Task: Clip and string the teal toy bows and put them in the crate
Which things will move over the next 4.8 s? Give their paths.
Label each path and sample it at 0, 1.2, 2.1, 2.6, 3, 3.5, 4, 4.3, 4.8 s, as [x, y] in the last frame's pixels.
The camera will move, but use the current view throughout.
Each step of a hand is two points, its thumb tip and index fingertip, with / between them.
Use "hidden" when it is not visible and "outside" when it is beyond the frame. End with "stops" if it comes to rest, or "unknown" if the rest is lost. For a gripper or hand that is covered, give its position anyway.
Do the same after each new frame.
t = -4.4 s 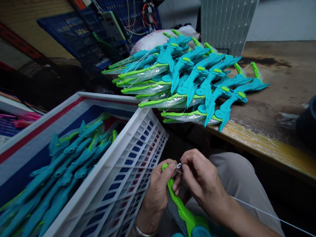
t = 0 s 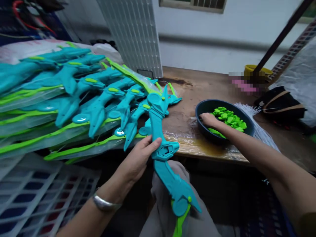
teal and green toy bow: [162, 150] [161, 161] [157, 164] [157, 165] [158, 168] [154, 168] [153, 169] [160, 164] [156, 139]
green plastic clip: hidden [165, 160] [164, 163] [166, 165] [168, 169] [162, 170] [159, 171] [164, 165] hidden
left hand: [168, 137]/[164, 138] [167, 161]/[165, 143] [161, 165]/[163, 147] [165, 165]/[162, 149] [167, 172]/[160, 149] [165, 173]/[161, 150] [158, 169]/[156, 152] [166, 166]/[160, 150] [158, 133]/[166, 137]
right hand: [197, 123]/[198, 120] [168, 157]/[163, 157] [168, 167]/[163, 162] [158, 178]/[168, 150] [162, 181]/[173, 155] [162, 177]/[163, 171] [151, 185]/[163, 162] [160, 173]/[170, 161] [200, 121]/[202, 119]

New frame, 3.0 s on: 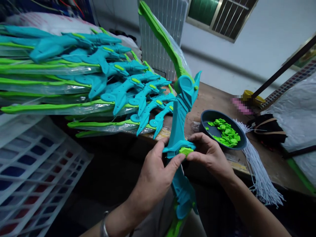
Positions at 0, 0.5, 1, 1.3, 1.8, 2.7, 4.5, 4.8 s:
teal and green toy bow: [178, 149] [176, 148] [174, 149] [178, 147] [175, 129] [161, 172] [165, 207] [161, 214]
green plastic clip: [186, 151] [182, 150] [179, 151] [181, 149] hidden hidden hidden [160, 228]
green plastic clip: hidden hidden hidden hidden hidden [173, 183] [157, 219] [157, 223]
left hand: [187, 152]/[177, 137] [185, 152]/[179, 138] [180, 149]/[174, 139] [186, 148]/[176, 139] [177, 125]/[182, 130] [167, 168]/[172, 172] unknown
right hand: [184, 157]/[189, 143] [184, 154]/[186, 150] [178, 157]/[180, 147] [182, 151]/[183, 149] [202, 127]/[204, 125] [182, 179]/[172, 184] outside [234, 180]/[232, 179]

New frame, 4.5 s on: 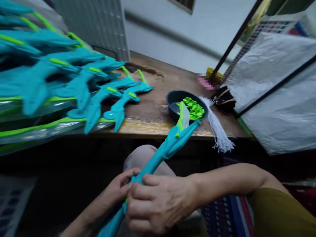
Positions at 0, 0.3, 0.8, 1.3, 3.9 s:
teal and green toy bow: [134, 188] [140, 195] [141, 201] [129, 204] outside
green plastic clip: hidden [141, 205] [141, 209] [120, 204] outside
green plastic clip: [127, 200] [129, 203] [132, 206] [135, 210] hidden
white string: hidden hidden [213, 130] [181, 152] [153, 126]
right hand: [130, 225]/[131, 218] [197, 144]/[197, 143] [214, 137]/[213, 140] [151, 202]/[150, 207] [170, 147]/[166, 149]

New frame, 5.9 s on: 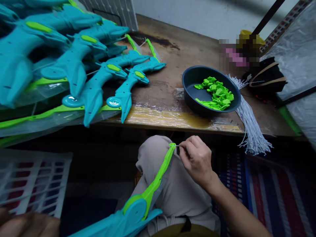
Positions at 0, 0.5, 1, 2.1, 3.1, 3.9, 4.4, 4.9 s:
teal and green toy bow: [116, 224] [116, 225] outside [101, 200] hidden outside outside outside
pile of teal toy bows: [62, 66] [62, 66] [62, 66] [62, 66] outside outside outside outside
green plastic clip: hidden hidden outside [102, 209] hidden outside outside outside
white string: [178, 145] [174, 145] [184, 149] [181, 136] hidden [136, 130] [138, 121] [140, 102]
right hand: [182, 145]/[180, 150] [178, 144]/[177, 150] [187, 147]/[186, 151] [179, 137]/[181, 136] [73, 119]/[97, 123] [97, 92]/[98, 98] [107, 78]/[109, 83] [148, 101]/[153, 114]

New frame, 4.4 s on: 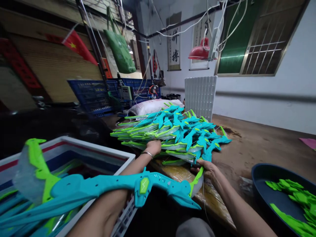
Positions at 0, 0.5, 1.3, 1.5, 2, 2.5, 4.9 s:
teal and green toy bow: [143, 184] outside outside outside outside outside outside
green plastic clip: [144, 185] outside outside outside hidden hidden hidden
white string: [204, 197] [222, 191] outside outside outside outside hidden
left hand: [161, 148]/[159, 145] [170, 178]/[170, 170] [128, 235]/outside [129, 228]/outside outside outside outside
right hand: [194, 156]/[193, 159] [230, 197]/[229, 207] outside outside outside outside outside

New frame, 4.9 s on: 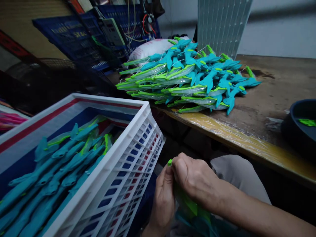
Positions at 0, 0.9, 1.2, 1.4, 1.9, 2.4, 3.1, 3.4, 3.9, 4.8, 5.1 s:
teal and green toy bow: [202, 223] [220, 215] [215, 211] [214, 207] [216, 202] [215, 200] [216, 199] [216, 197] stops
white string: hidden hidden [203, 137] [199, 148] [199, 153] [196, 159] [200, 156] [201, 154] [201, 153] [202, 152] [202, 158]
left hand: [169, 167]/[178, 167] [194, 156]/[193, 145] [194, 155]/[194, 151] [195, 154]/[194, 158] [198, 151]/[197, 154] [197, 150]/[196, 157] [198, 151]/[197, 155] [200, 150]/[198, 155] [200, 149]/[199, 156] [203, 150]/[202, 158] [201, 149]/[201, 160]
right hand: [179, 168]/[175, 174] [201, 156]/[193, 162] [210, 120]/[206, 126] [206, 140]/[203, 146] [197, 150]/[201, 153] [197, 157]/[201, 163] [198, 159]/[203, 157] [199, 155]/[203, 159] [201, 152]/[204, 159] [203, 148]/[205, 152] [206, 151]/[203, 155]

